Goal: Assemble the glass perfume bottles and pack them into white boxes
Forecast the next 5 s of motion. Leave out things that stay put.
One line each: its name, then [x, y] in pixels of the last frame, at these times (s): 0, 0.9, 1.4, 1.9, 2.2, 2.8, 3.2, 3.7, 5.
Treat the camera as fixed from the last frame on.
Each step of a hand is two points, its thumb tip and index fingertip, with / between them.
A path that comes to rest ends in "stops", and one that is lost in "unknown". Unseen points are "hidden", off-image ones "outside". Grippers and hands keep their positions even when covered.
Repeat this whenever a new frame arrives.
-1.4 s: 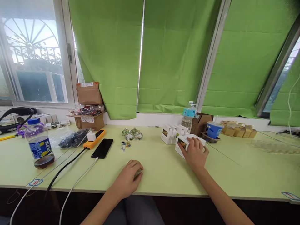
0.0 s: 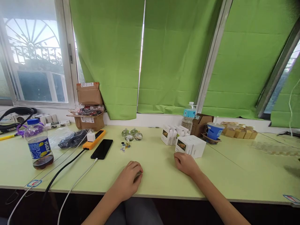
round glass perfume bottle: [138, 136] [138, 136] [138, 136] [138, 136] [138, 136] [139, 139] [137, 143] [138, 143] [142, 142]
left hand: [141, 175]/[144, 177] [140, 175]/[144, 176] [140, 175]/[144, 176] [140, 175]/[144, 176] [140, 175]/[144, 176] [140, 175]/[144, 175] [140, 175]/[145, 176] [140, 175]/[145, 176] [128, 146]/[129, 146]
right hand: [177, 158]/[177, 163] [178, 159]/[179, 164] [178, 159]/[179, 164] [163, 155]/[162, 155] [143, 142]/[146, 137] [138, 140]/[142, 141] [143, 140]/[142, 139] [137, 145]/[138, 140] [140, 144]/[141, 143]

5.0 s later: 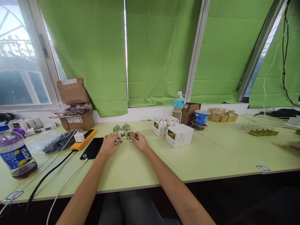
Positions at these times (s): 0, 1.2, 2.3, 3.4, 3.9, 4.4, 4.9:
left hand: [119, 141]/[120, 141] [119, 143]/[119, 142] [118, 142]/[118, 144] [117, 143]/[114, 144] [115, 145]/[113, 144] [113, 146]/[115, 144] [115, 144]/[116, 144]

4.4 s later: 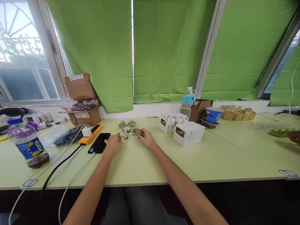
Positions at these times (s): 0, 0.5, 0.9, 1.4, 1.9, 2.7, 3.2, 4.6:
left hand: [119, 142]/[121, 140] [121, 140]/[122, 141] [123, 138]/[126, 138] [120, 138]/[118, 136] [113, 140]/[115, 135] [114, 142]/[118, 139] [114, 143]/[120, 139] [119, 137]/[118, 138]

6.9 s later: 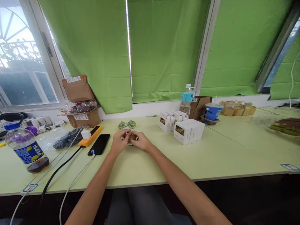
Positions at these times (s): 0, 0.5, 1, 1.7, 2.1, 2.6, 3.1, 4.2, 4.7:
left hand: [130, 134]/[132, 132] [130, 134]/[131, 132] [130, 135]/[130, 133] [131, 135]/[130, 130] [126, 138]/[126, 136] [125, 140]/[129, 137] [129, 138]/[129, 137] [127, 129]/[125, 127] [130, 132]/[129, 132]
right hand: [131, 141]/[127, 137] [131, 141]/[127, 138] [131, 141]/[128, 139] [132, 140]/[131, 139] [136, 137]/[136, 135] [136, 137]/[136, 135] [136, 137]/[135, 134] [130, 143]/[129, 141] [129, 143]/[126, 138]

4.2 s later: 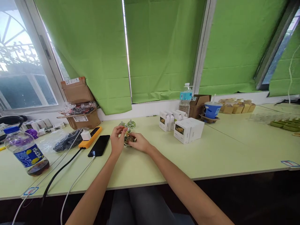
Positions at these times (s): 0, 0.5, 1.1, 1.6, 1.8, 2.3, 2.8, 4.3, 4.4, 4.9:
round glass perfume bottle: [129, 141] [130, 140] [130, 140] [132, 140] [131, 139] [131, 140] [131, 140] [133, 140] [133, 140] [137, 143]
gold bottle cap: [126, 132] [127, 134] [127, 134] [128, 133] [129, 132] [130, 133] [131, 133] [132, 133] [132, 133] [137, 136]
white perfume box: [164, 121] [164, 121] [164, 121] [164, 121] [164, 121] [163, 120] [161, 119] [147, 127] stops
left hand: [127, 129]/[124, 127] [129, 132]/[129, 132] [129, 133]/[129, 135] [131, 137]/[130, 133] [132, 138]/[130, 131] [134, 140]/[130, 129] [134, 140]/[130, 131] [135, 141]/[132, 138] [136, 141]/[132, 138] [140, 145]/[139, 142]
right hand: [130, 143]/[129, 141] [129, 143]/[125, 138] [129, 143]/[126, 140] [132, 140]/[130, 139] [143, 130]/[140, 127] [162, 122]/[165, 114] [162, 124]/[162, 117] [146, 130]/[152, 125] [145, 130]/[152, 126] [143, 131]/[150, 127]

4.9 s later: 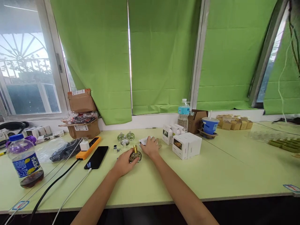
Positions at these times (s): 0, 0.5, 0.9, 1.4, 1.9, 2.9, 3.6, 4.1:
round glass perfume bottle: [135, 157] [130, 151] [126, 150] [126, 150] [126, 152] [129, 154] [131, 154] hidden
gold bottle cap: [135, 149] [124, 146] [118, 147] [117, 148] [120, 149] [124, 153] stops
white perfume box: [146, 142] [140, 147] [137, 148] [136, 149] [134, 150] [138, 151] [137, 152] [136, 153]
left hand: [138, 158]/[137, 156] [133, 149]/[127, 147] [128, 145]/[120, 147] [125, 145]/[120, 148] [128, 148]/[122, 149] [135, 159]/[130, 150] [133, 157]/[131, 151] [130, 158]/[128, 148]
right hand: [142, 144]/[149, 140] [139, 153]/[142, 144] [134, 152]/[142, 146] [133, 149]/[139, 147] [132, 149]/[138, 148] [138, 162]/[138, 145] [137, 164]/[137, 146] [135, 164]/[135, 148]

